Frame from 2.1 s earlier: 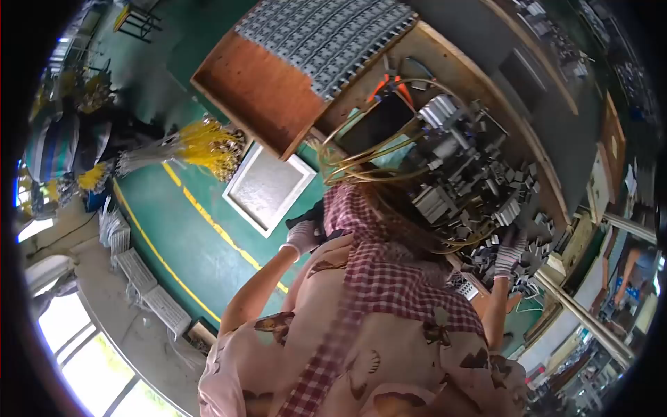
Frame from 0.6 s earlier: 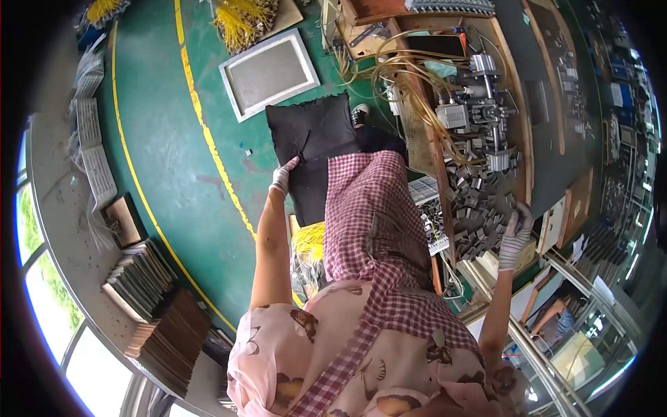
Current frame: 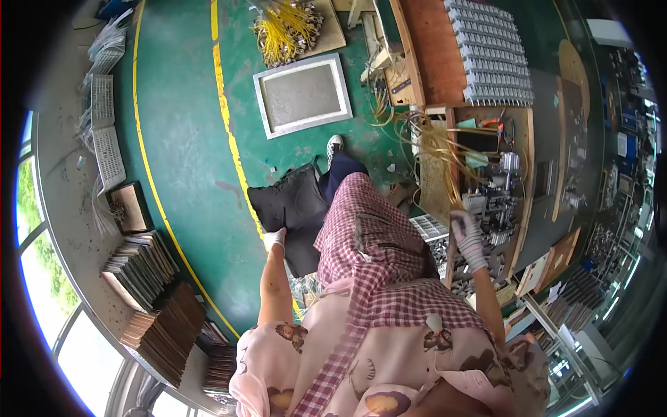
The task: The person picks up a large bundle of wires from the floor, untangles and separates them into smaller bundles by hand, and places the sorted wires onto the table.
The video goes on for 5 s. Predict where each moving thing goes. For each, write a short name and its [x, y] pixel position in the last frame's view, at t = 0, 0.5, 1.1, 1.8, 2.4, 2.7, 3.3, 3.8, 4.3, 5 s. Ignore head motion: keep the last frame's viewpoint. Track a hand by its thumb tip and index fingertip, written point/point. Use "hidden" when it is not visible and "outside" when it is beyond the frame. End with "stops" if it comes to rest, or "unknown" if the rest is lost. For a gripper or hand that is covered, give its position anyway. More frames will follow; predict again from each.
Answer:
large bundle of yellow and gray wires: [281, 26] [281, 26] [262, 3] [276, 8] outside outside outside [575, 303] [564, 339] [534, 324]
stool with black cushion: [294, 214] [349, 268] stops
left hand: [284, 227]/[273, 229] [259, 120]/[248, 122] [250, 5]/[238, 4] [257, 9]/[255, 11] outside/[241, 2] outside unknown
right hand: [454, 224]/[454, 215] [417, 132]/[416, 125] outside [238, 18]/[238, 9] outside unknown

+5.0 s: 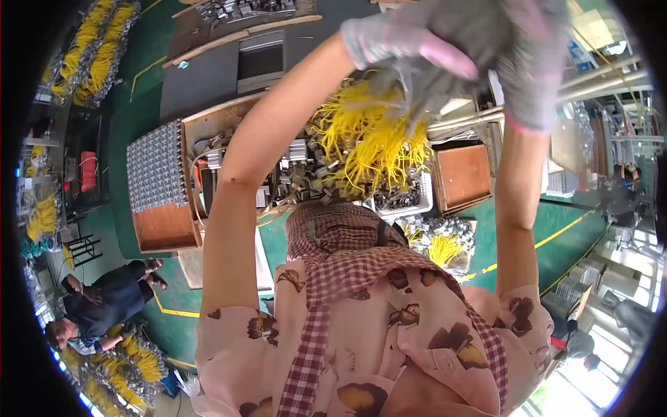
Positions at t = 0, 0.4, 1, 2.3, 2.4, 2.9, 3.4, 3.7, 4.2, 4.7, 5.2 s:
large bundle of yellow and gray wires: [388, 115] [388, 93] [382, 92] [342, 94] [332, 84] [329, 88] [344, 74] stops
small bundle of yellow and gray wires: hidden hidden hidden [508, 174] [519, 184] [507, 184] [514, 190] [525, 197] [529, 199] [528, 213] [521, 229]
left hand: [474, 61]/[497, 31] [415, 25]/[423, 23] [448, 68]/[376, 5] [378, 30]/outside [357, 13]/outside [366, 23]/outside [440, 88]/[454, 74] [417, 113]/[414, 111] [413, 124]/[416, 118] [444, 139]/[442, 129] [426, 179]/[427, 170]

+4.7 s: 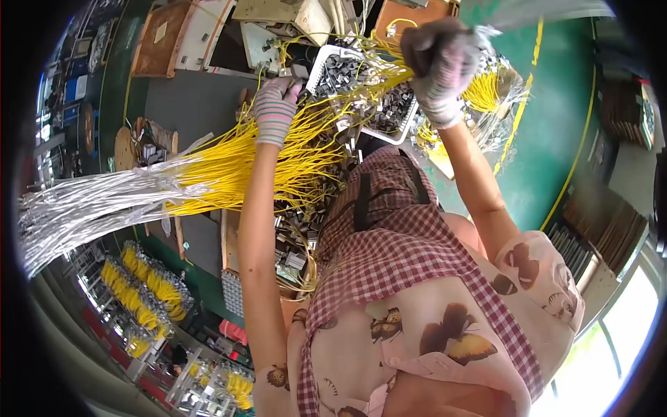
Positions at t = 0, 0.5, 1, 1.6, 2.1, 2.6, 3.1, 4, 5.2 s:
small bundle of yellow and gray wires: [422, 60] [454, 70] [481, 89] [408, 94] [432, 78] [412, 85] [440, 93] [360, 5] [159, 93]
left hand: [297, 90]/[288, 83] [345, 122]/[338, 112] [336, 112]/[334, 106] [326, 107]/[322, 104] [328, 101]/[324, 98] [332, 105]/[328, 99] [342, 105]/[352, 96] [164, 122]/[163, 111] [154, 177]/[151, 173]
right hand: [459, 42]/[422, 42] [520, 53]/[488, 49] [526, 72]/[506, 74] [424, 66]/[394, 74] [447, 32]/[417, 43] [436, 47]/[400, 60] [474, 74]/[436, 77] [277, 2]/outside [120, 161]/[112, 156]

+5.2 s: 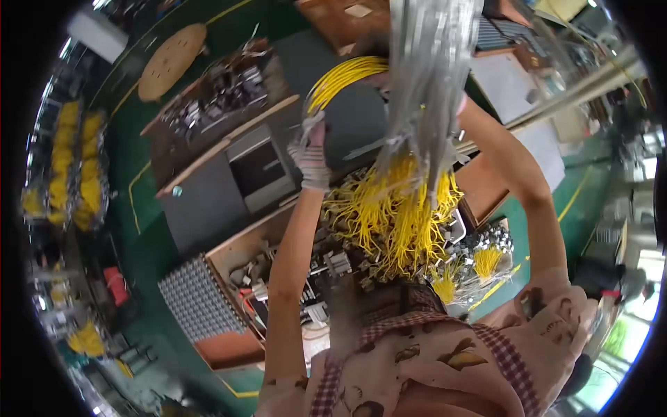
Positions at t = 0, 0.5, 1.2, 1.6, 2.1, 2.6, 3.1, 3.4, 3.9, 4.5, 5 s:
large bundle of yellow and gray wires: [409, 177] [409, 177] [409, 177] [413, 196] [406, 258] [349, 255] [387, 240] [380, 239] [361, 256] stops
small bundle of yellow and gray wires: [354, 69] [280, 89] [277, 122] [277, 122] [277, 122] [277, 122] [277, 122] [277, 122] [277, 122] [277, 122] hidden
small bundle of yellow and gray wires: hidden hidden hidden hidden [462, 200] [526, 232] [532, 212] [532, 198] [407, 139] [233, 116] [262, 114]
left hand: [301, 124]/[301, 117] [244, 139]/[239, 147] [289, 137]/[276, 111] [404, 137]/[415, 122] [413, 294]/[407, 252] [282, 283]/[277, 258] [371, 230]/[361, 198] [351, 231]/[354, 178] [262, 144]/[243, 133] [241, 165]/[244, 161] [245, 164]/[236, 162]
right hand: [363, 88]/[354, 68] [267, 108]/[251, 86] [479, 116]/[453, 95] [463, 166]/[456, 145] [453, 204]/[455, 192] [553, 228]/[542, 223] [528, 204]/[525, 199] [528, 185]/[523, 183] [399, 148]/[394, 128] [234, 157]/[234, 134] [281, 123]/[264, 106]

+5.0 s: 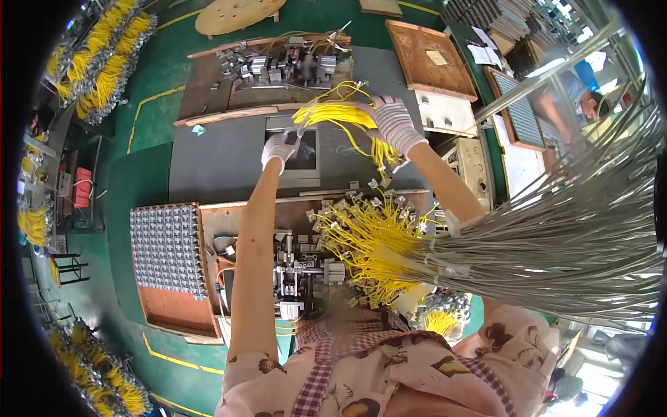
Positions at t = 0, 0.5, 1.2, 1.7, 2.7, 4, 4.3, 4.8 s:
large bundle of yellow and gray wires: [417, 256] [417, 256] [442, 274] [423, 235] [433, 244] [450, 254] stops
small bundle of yellow and gray wires: hidden hidden hidden [474, 291] [511, 311] [515, 322] [507, 271] [488, 158]
left hand: [294, 146]/[284, 139] [413, 230]/[412, 173] [490, 273]/[492, 241] [477, 214]/[476, 199] [494, 232]/[488, 197] [416, 324]/[422, 316] [370, 230]/[372, 212] [295, 125]/[281, 124]
right hand: [369, 128]/[364, 106] [482, 213]/[481, 199] [485, 292]/[485, 280] [467, 283]/[468, 280] [518, 304]/[509, 299] [525, 312]/[518, 309] [504, 264]/[508, 258] [487, 170]/[490, 151]

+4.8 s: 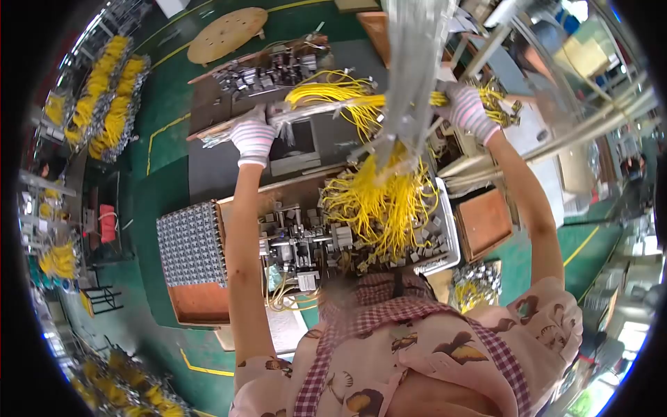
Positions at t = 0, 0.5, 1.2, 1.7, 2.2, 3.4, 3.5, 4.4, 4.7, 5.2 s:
large bundle of yellow and gray wires: [394, 162] [394, 162] [394, 162] [394, 162] [426, 171] [411, 179] [429, 187] [401, 185] stops
small bundle of yellow and gray wires: [432, 99] [305, 59] [307, 84] [395, 150] stops
small bundle of yellow and gray wires: hidden hidden hidden hidden hidden [516, 293] [524, 296] [517, 304] [518, 311] [518, 295]
left hand: [278, 108]/[270, 111] [287, 121]/[285, 124] [298, 127]/[276, 108] [343, 142]/[331, 119] [419, 135]/[423, 120] [419, 132]/[414, 124] [440, 159]/[436, 143] [418, 215]/[398, 191] [396, 262]/[399, 244] [393, 253]/[391, 244]
right hand: [428, 106]/[427, 91] [328, 75]/[336, 68] [361, 148]/[349, 143] [396, 136]/[392, 128] [440, 184]/[454, 168] [536, 292]/[521, 288] [544, 299]/[527, 295] [554, 299]/[537, 298] [563, 309]/[545, 313] [562, 282]/[545, 287]

